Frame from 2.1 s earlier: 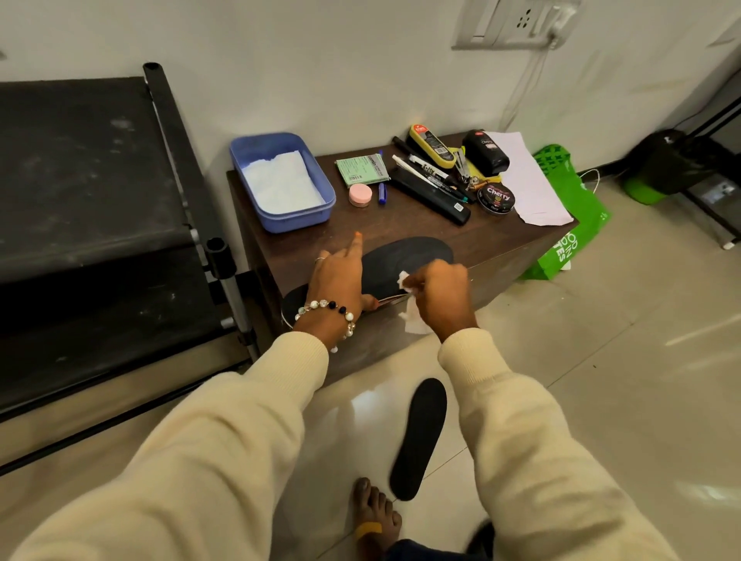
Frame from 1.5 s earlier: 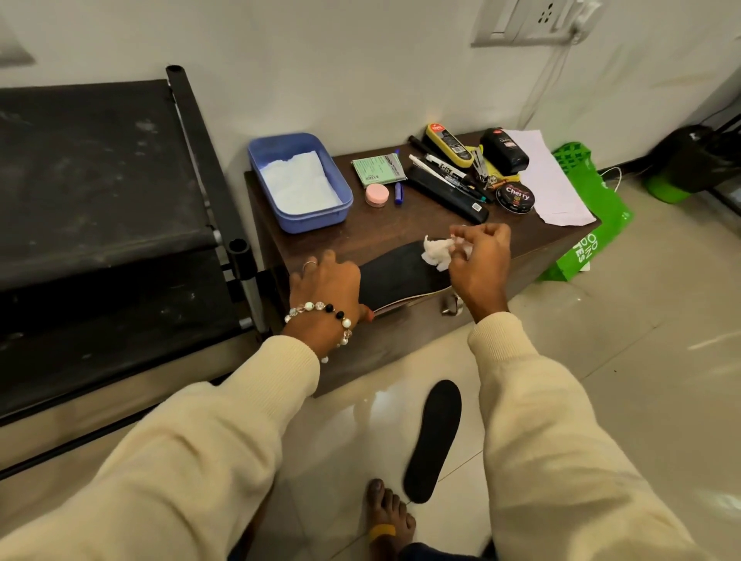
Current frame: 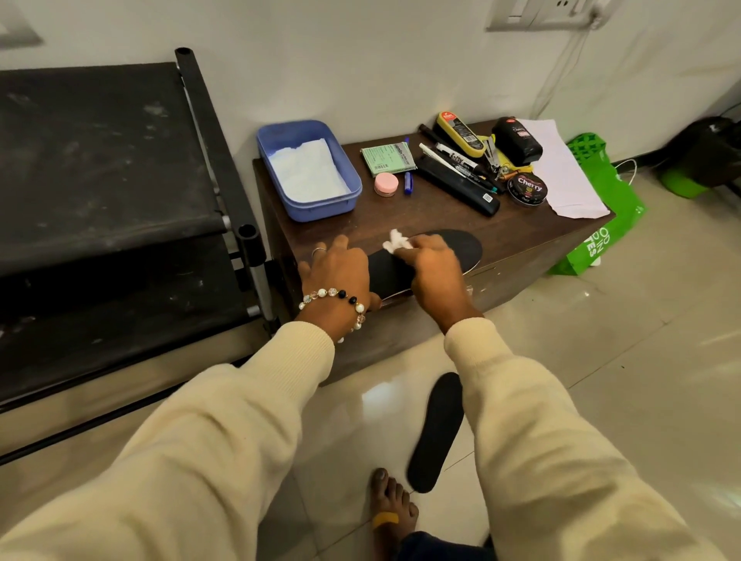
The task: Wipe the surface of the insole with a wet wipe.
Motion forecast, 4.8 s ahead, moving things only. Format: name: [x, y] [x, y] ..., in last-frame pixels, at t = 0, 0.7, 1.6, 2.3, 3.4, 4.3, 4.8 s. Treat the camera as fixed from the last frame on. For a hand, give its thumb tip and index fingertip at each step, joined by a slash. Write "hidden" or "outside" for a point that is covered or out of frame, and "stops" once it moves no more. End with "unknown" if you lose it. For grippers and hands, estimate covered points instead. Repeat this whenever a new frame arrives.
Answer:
plain black insole: [399, 268] [402, 265] [445, 376] [401, 408] hidden [397, 409] [397, 409]
white wet wipe: [397, 242] [384, 272] [487, 427] [412, 468] [185, 493] outside outside
left hand: [379, 302]/[357, 268] [378, 301]/[357, 266] [413, 408]/[415, 388] [378, 440]/[379, 419] [56, 484]/[90, 457] outside outside
right hand: [420, 263]/[400, 249] [401, 287]/[381, 269] [477, 392]/[471, 403] [409, 443]/[405, 435] [161, 473]/[155, 458] outside outside

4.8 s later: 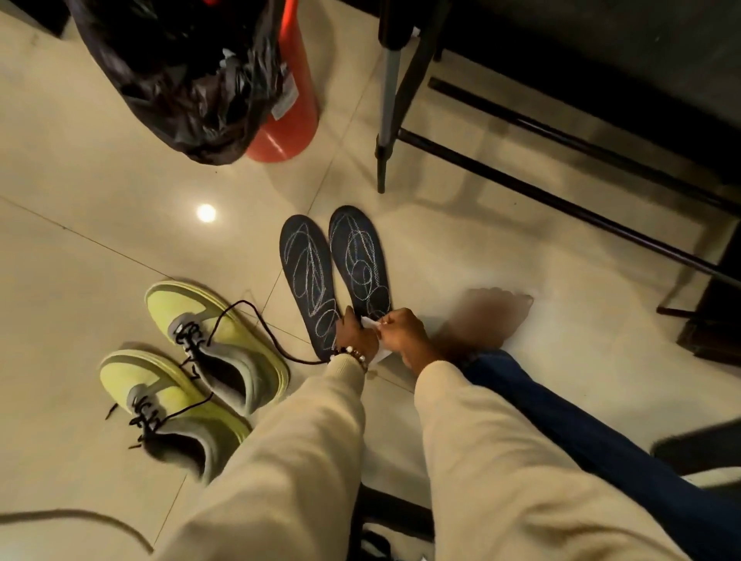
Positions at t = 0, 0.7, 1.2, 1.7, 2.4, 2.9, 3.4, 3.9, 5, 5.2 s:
white wet wipe: [375, 335] [407, 339] hidden hidden outside outside outside outside outside outside
dark insole with white scribbles: [360, 266] [372, 298] hidden hidden outside outside outside outside outside outside
left hand: [364, 329]/[357, 312] [336, 322]/[347, 310] outside unknown
right hand: [375, 323]/[378, 325] [409, 331]/[410, 329] unknown

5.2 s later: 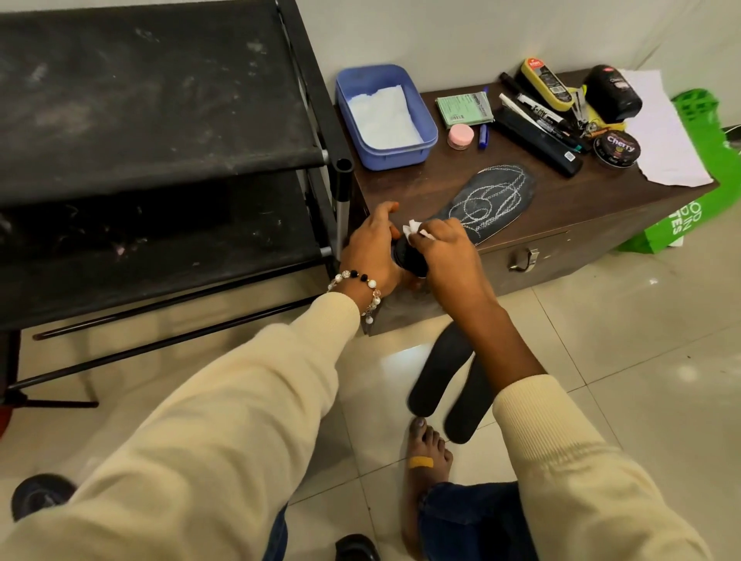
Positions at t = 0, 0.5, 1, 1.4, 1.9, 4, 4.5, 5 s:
white wet wipe: [416, 230] [411, 226] [472, 228] [434, 248] [441, 232] [455, 230] [441, 224] [428, 218]
dark insole with white scribbles: [465, 217] [467, 214] [462, 217] [470, 216] [469, 214] [476, 212] stops
left hand: [420, 267]/[395, 203] [415, 267]/[386, 200] [432, 284]/[413, 220] [435, 277]/[418, 227] [432, 274]/[419, 229] [435, 276]/[413, 239] [439, 266]/[414, 237] [437, 265]/[413, 236]
right hand: [422, 273]/[418, 251] [420, 264]/[417, 240] [485, 221]/[470, 207] [448, 267]/[437, 258] [452, 244]/[441, 235] [469, 244]/[455, 241] unknown

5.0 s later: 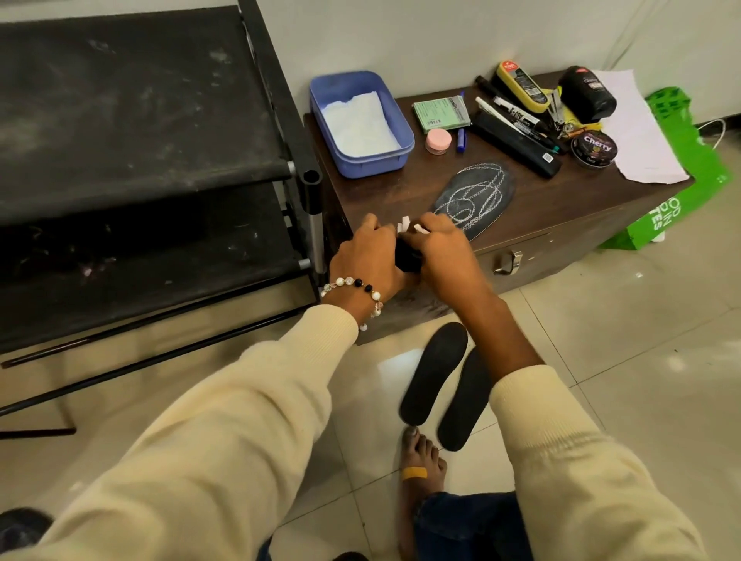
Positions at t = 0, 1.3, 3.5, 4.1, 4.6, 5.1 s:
white wet wipe: [408, 226] [433, 249] [421, 238] [436, 248] [458, 227] [427, 214]
left hand: [419, 273]/[393, 245] [427, 278]/[401, 231] [429, 277]/[399, 230] stops
right hand: [415, 250]/[408, 238] [450, 267]/[434, 259] [432, 259]/[423, 249] [458, 261]/[437, 248] [466, 238]/[454, 220] [435, 236]/[428, 225]

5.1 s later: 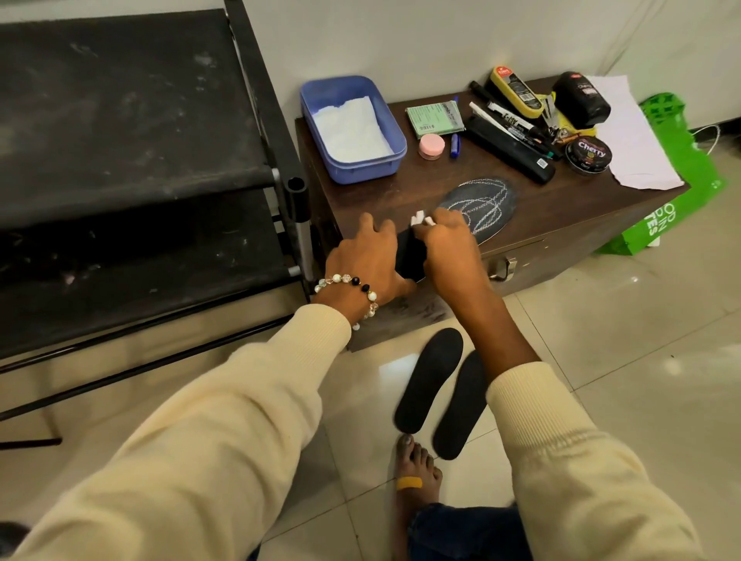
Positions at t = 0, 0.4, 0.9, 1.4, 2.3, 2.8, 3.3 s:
white wet wipe: [420, 220] [416, 219] [408, 239] [417, 251] [443, 244] [456, 235] [439, 222]
left hand: [415, 283]/[386, 239] [413, 283]/[386, 241] [412, 278]/[385, 239] [426, 273]/[387, 243] [427, 275]/[402, 238] [424, 277]/[397, 239] [421, 277]/[398, 238]
right hand: [428, 243]/[421, 231] [424, 246]/[416, 233] [411, 278]/[401, 263] [437, 271]/[418, 265] [466, 258]/[444, 245] [473, 246]/[456, 226] [451, 245]/[436, 229]

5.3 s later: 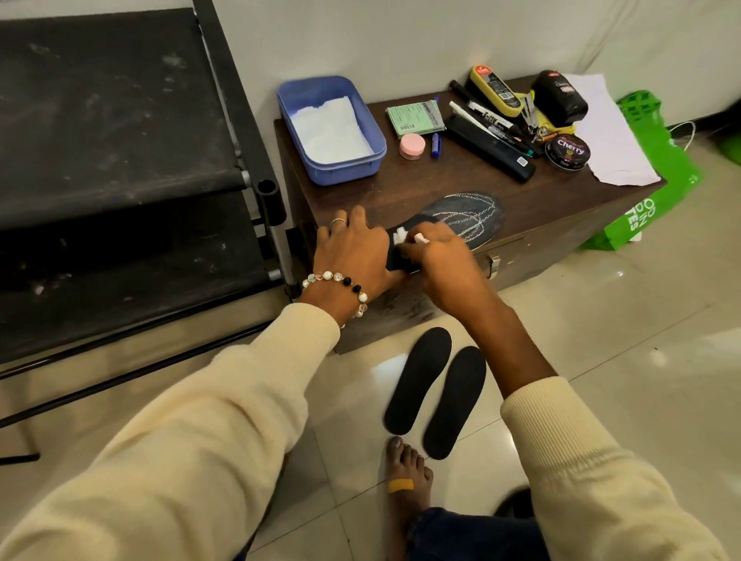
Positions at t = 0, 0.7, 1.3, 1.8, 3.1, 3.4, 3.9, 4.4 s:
white wet wipe: [404, 236] [450, 239] [420, 234] [418, 227] [430, 207] [436, 204] [438, 219] [442, 234]
left hand: [408, 270]/[379, 241] [417, 273]/[388, 229] [416, 270]/[390, 234] [414, 270]/[389, 235] [413, 271]/[389, 234] [413, 272]/[388, 232] [414, 270]/[388, 234] [416, 272]/[395, 227]
right hand: [416, 255]/[399, 239] [468, 247]/[455, 234] [435, 254]/[417, 232] [435, 243]/[419, 225] [436, 233]/[428, 218] [443, 226]/[435, 206] [447, 250]/[437, 217] [455, 252]/[440, 235]

